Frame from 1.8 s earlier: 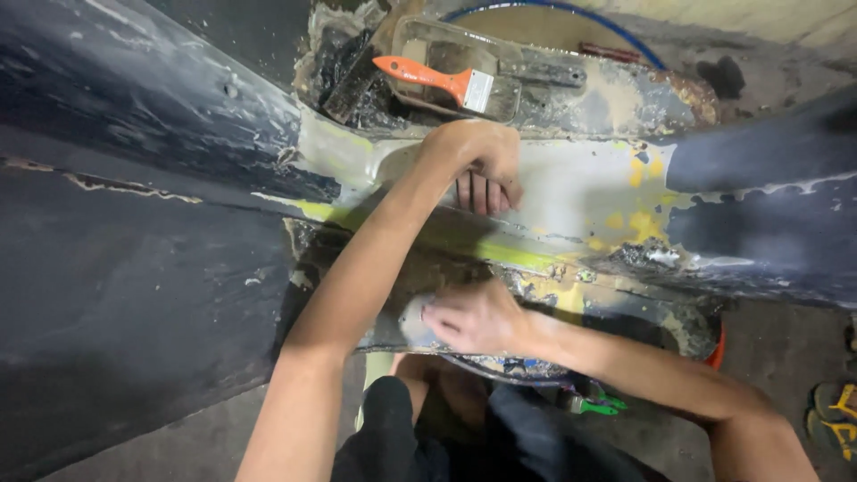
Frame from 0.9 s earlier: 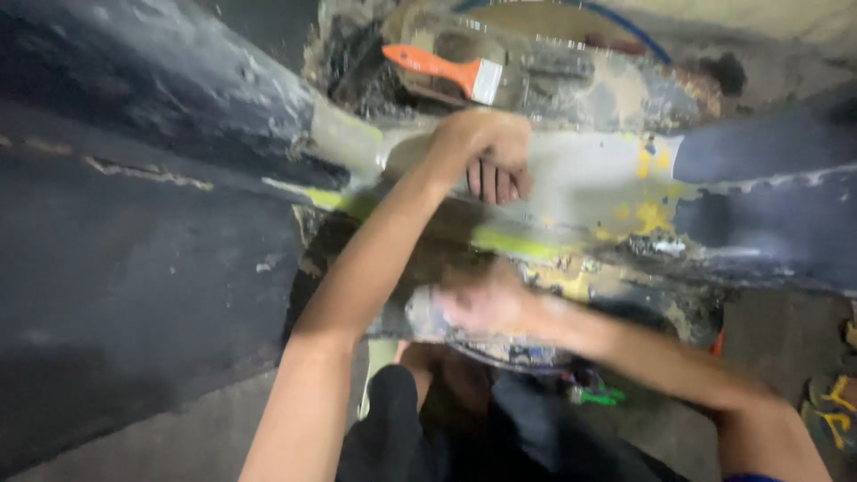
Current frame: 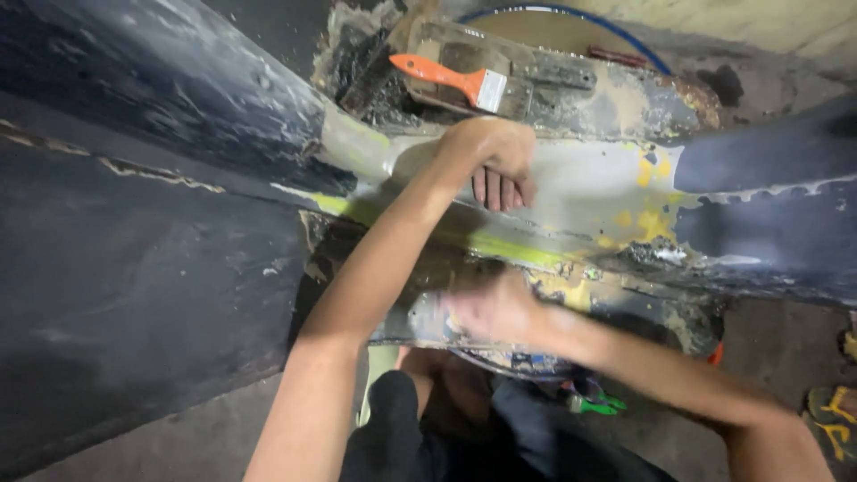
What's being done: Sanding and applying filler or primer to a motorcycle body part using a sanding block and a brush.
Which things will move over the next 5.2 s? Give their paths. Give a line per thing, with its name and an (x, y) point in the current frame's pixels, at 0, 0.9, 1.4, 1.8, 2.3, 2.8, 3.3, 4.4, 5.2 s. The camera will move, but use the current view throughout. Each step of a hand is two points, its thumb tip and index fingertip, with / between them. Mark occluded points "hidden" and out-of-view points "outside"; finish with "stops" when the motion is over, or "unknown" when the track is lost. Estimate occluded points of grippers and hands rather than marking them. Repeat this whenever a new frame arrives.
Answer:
small dark abrasive pad: (455, 297) (480, 301) (480, 290) (444, 258) (441, 296) (428, 302) (493, 269) (450, 260) (433, 261)
right hand: (458, 307)/(450, 305) (470, 315)/(466, 319) (466, 309)/(459, 305) (450, 285)/(439, 276) (443, 298)/(420, 302) (440, 299)/(441, 302) (483, 286)/(491, 288) (443, 270)/(447, 268) (438, 299)/(421, 286)

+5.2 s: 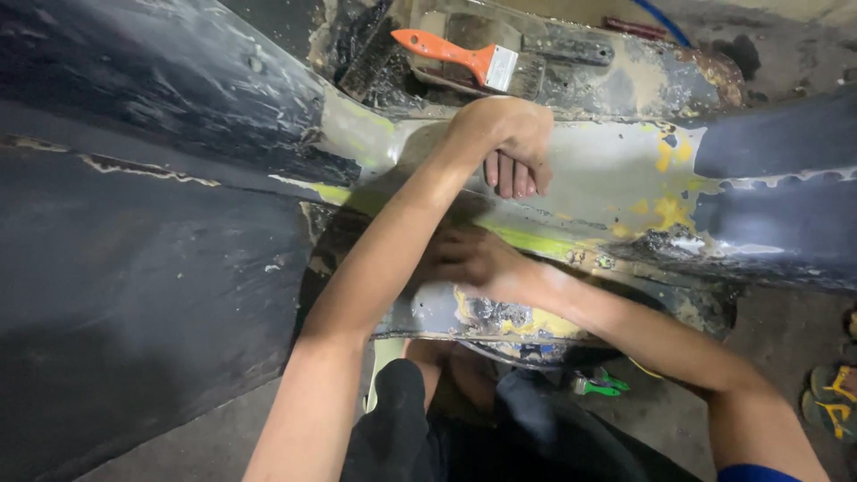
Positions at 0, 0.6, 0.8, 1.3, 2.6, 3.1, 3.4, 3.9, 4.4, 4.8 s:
small dark abrasive pad: (437, 252) (445, 241) (441, 261) (430, 289) (496, 258) (500, 254) (474, 249) (466, 248) (465, 282) (481, 272)
right hand: (443, 292)/(424, 277) (440, 265)/(431, 262) (438, 282)/(425, 282) (437, 292)/(433, 300) (487, 265)/(486, 266) (486, 266)/(492, 273) (465, 259)/(471, 263) (461, 253)/(459, 249) (465, 295)/(456, 286) (476, 294)/(472, 284)

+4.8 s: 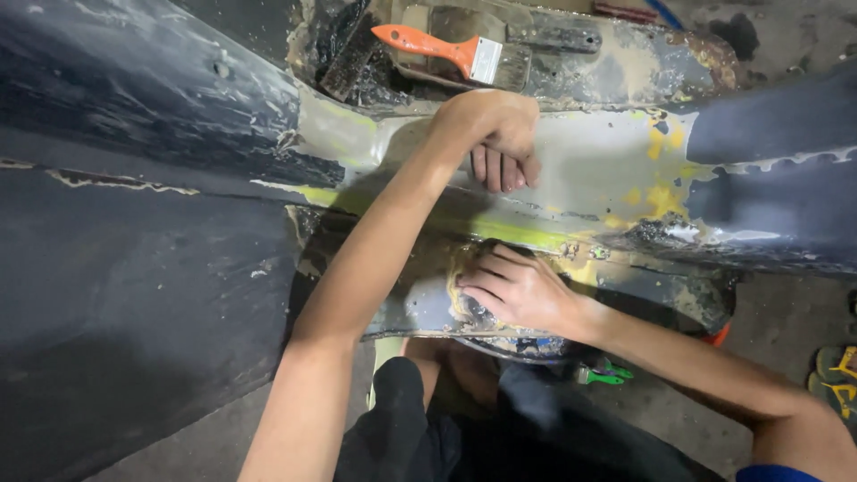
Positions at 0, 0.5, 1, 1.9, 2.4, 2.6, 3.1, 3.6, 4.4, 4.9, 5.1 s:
small dark abrasive pad: (474, 265) (488, 257) (488, 253) (471, 276) (489, 273) (480, 275) (438, 279) (433, 248) (450, 281) (431, 284) (435, 259)
left hand: (526, 187)/(511, 189) (531, 188)/(514, 189) (528, 187)/(511, 191) (532, 185)/(514, 187) (526, 188)/(513, 190) (520, 187)/(505, 192) (541, 204)/(524, 202) (539, 202)/(518, 197) (541, 207)/(523, 206) (540, 201)/(522, 199) (536, 199)/(521, 199)
right hand: (470, 288)/(465, 278) (483, 284)/(480, 275) (487, 273)/(478, 266) (476, 271)/(463, 274) (476, 273)/(475, 269) (463, 279)/(463, 270) (439, 283)/(435, 285) (436, 266)/(428, 255) (433, 291)/(441, 300) (433, 287)/(429, 286) (436, 281)/(440, 277)

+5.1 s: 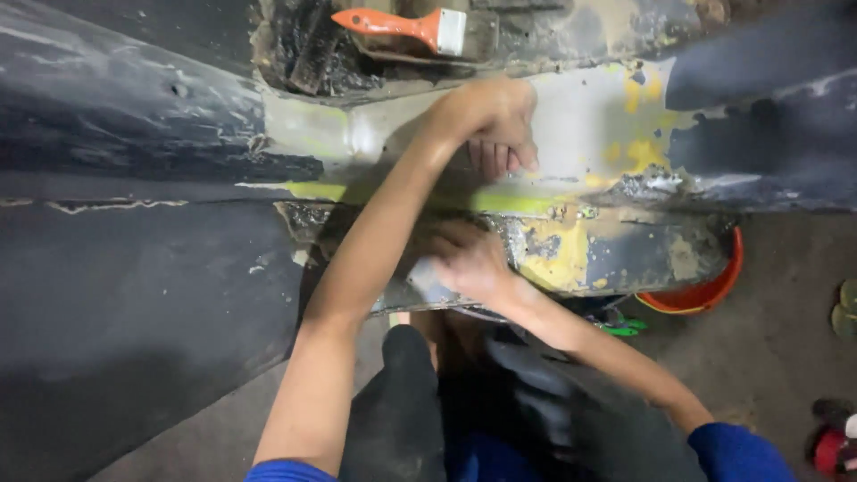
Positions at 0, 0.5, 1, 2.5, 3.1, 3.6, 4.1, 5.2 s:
small dark abrasive pad: (428, 241) (458, 255) (460, 268) (477, 236) (456, 230) (442, 257) (450, 269) (446, 268)
right hand: (432, 262)/(435, 258) (447, 261)/(445, 261) (451, 277)/(448, 276) (452, 246)/(458, 253) (452, 247)/(442, 228) (446, 267)/(435, 261) (446, 262)/(446, 269) (429, 267)/(442, 271)

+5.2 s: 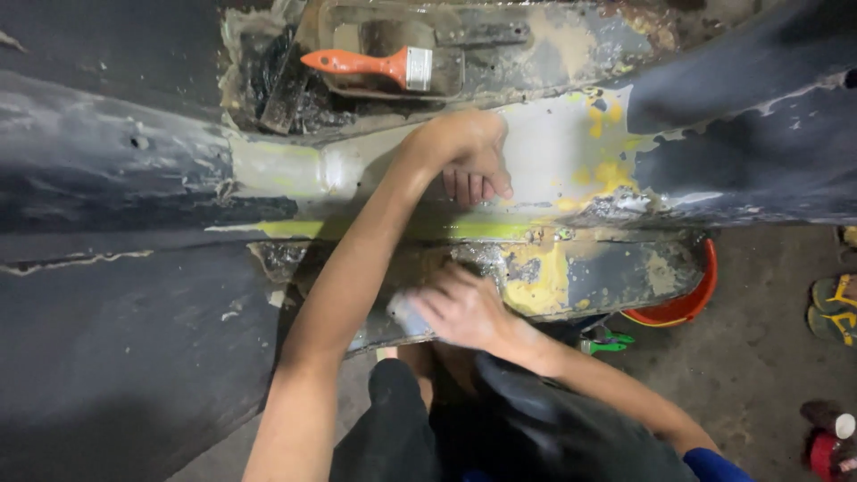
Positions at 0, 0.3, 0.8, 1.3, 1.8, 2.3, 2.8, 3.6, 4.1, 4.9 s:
small dark abrasive pad: (426, 292) (422, 276) (414, 266) (404, 297) (401, 296) (407, 288) (403, 292) (415, 283) (427, 255) (414, 287)
left hand: (501, 196)/(484, 197) (502, 197)/(484, 199) (502, 223)/(488, 219) (514, 215)/(491, 213) (514, 211)/(495, 213) (513, 216)/(489, 218) (512, 220)/(489, 221) (516, 211)/(495, 213) (516, 213)/(496, 215) (510, 215)/(490, 216)
right hand: (408, 291)/(422, 295) (402, 288)/(418, 291) (405, 287)/(422, 289) (397, 308)/(410, 303) (411, 302)/(395, 298) (407, 298)/(402, 292) (404, 301)/(410, 301) (415, 295)/(415, 285) (417, 278)/(418, 274) (407, 301)/(416, 301)

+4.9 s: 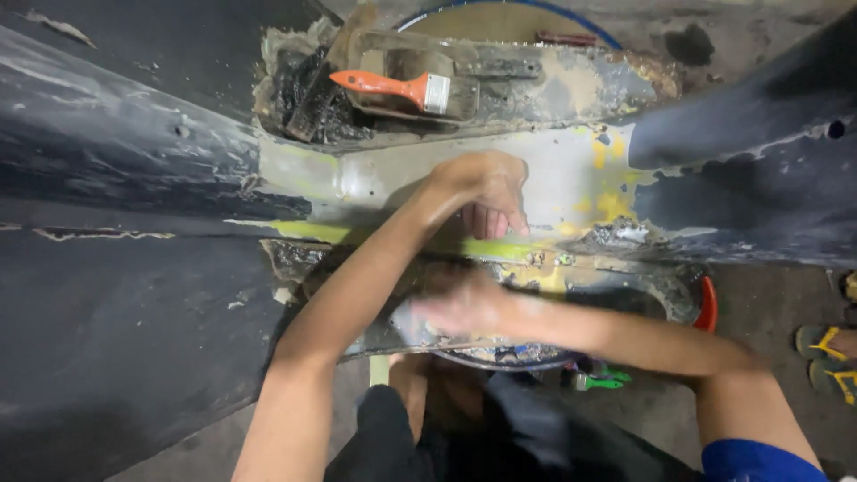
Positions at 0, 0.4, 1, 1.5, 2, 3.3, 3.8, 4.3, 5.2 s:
small dark abrasive pad: (422, 297) (429, 277) (425, 269) (434, 291) (444, 275) (475, 266) (482, 266) (482, 266) (437, 272)
left hand: (517, 235)/(497, 235) (498, 246)/(485, 245) (406, 258)/(408, 235) (387, 287)/(386, 266) (391, 291)/(392, 257) (384, 260)/(388, 263) (459, 353)/(460, 356) (466, 360)/(480, 353) (454, 362)/(469, 344)
right hand: (415, 309)/(423, 311) (423, 296)/(434, 298) (419, 290)/(428, 287) (431, 295)/(439, 301) (446, 270)/(448, 273) (473, 272)/(480, 272) (479, 269)/(488, 273) (481, 272)/(488, 273) (435, 276)/(440, 280)

